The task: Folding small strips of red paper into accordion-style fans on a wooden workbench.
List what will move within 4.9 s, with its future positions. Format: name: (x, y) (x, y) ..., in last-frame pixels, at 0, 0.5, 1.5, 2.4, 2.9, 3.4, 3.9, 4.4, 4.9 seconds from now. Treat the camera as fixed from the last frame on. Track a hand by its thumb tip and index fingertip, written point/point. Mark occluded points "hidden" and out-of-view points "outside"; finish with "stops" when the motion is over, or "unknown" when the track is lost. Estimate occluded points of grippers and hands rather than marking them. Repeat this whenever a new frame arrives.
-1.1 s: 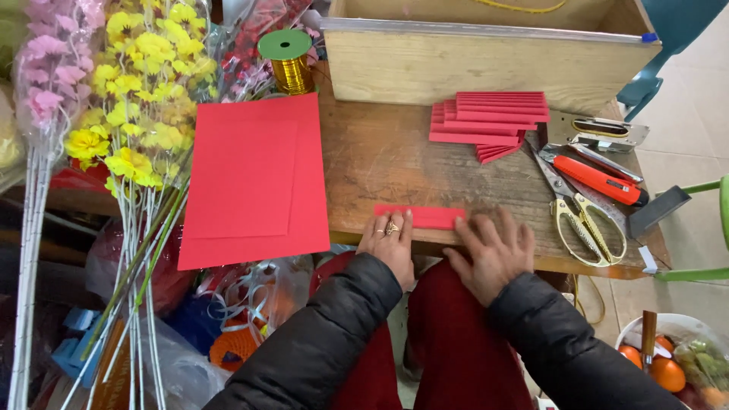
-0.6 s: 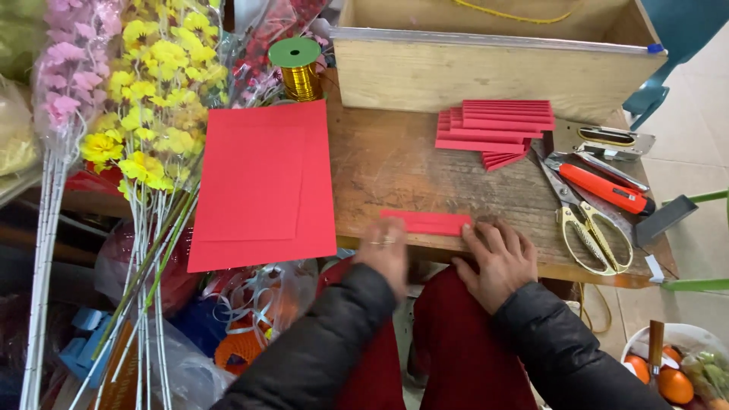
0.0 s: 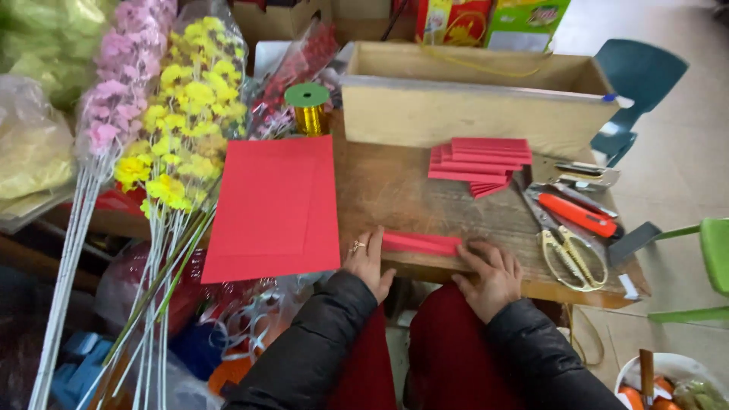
red accordion-folded paper strip: (420, 243) (436, 239) (450, 273) (430, 252) (428, 249) (428, 250) (428, 252) (435, 247) (445, 315)
left hand: (390, 273)/(382, 227) (411, 261)/(409, 248) (429, 281)/(437, 263) (420, 259)/(416, 258) (415, 247)/(415, 245) (417, 251)/(415, 246) (417, 257)/(414, 247) (430, 257)/(407, 235) (450, 314)/(454, 313)
right hand: (456, 277)/(459, 246) (454, 281)/(449, 269) (466, 281)/(460, 264) (445, 264)/(437, 256) (443, 246)/(440, 239) (441, 251)/(441, 244) (438, 260)/(438, 246) (449, 267)/(445, 279) (465, 282)/(448, 266)

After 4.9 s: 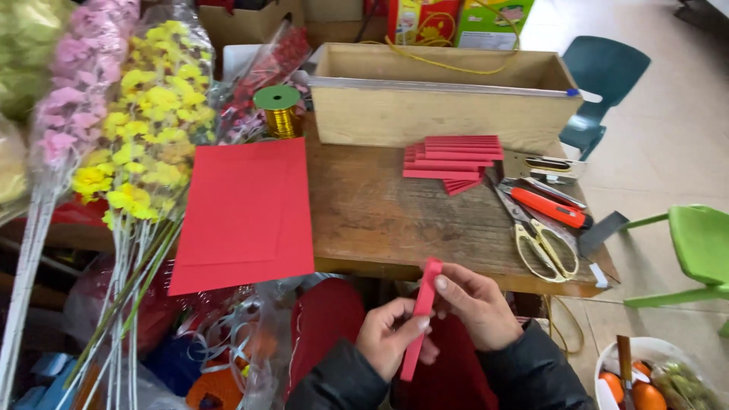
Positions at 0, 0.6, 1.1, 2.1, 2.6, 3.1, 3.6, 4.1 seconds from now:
red accordion-folded paper strip: (421, 317) (430, 307) (429, 308) (442, 313) (448, 300) (463, 303) (462, 324) (450, 362)
left hand: (426, 316)/(430, 314) (435, 320)/(432, 320) (435, 320)/(433, 336) (434, 332)/(445, 348) (441, 340)/(444, 343) (448, 353)/(454, 352) (454, 361)/(458, 357) (455, 366)/(454, 374)
right hand: (439, 282)/(423, 267) (441, 285)/(428, 280) (429, 301)/(427, 308) (443, 293)/(431, 303) (439, 311)/(434, 320) (447, 311)/(460, 336) (476, 271)/(492, 301) (490, 274)/(503, 298)

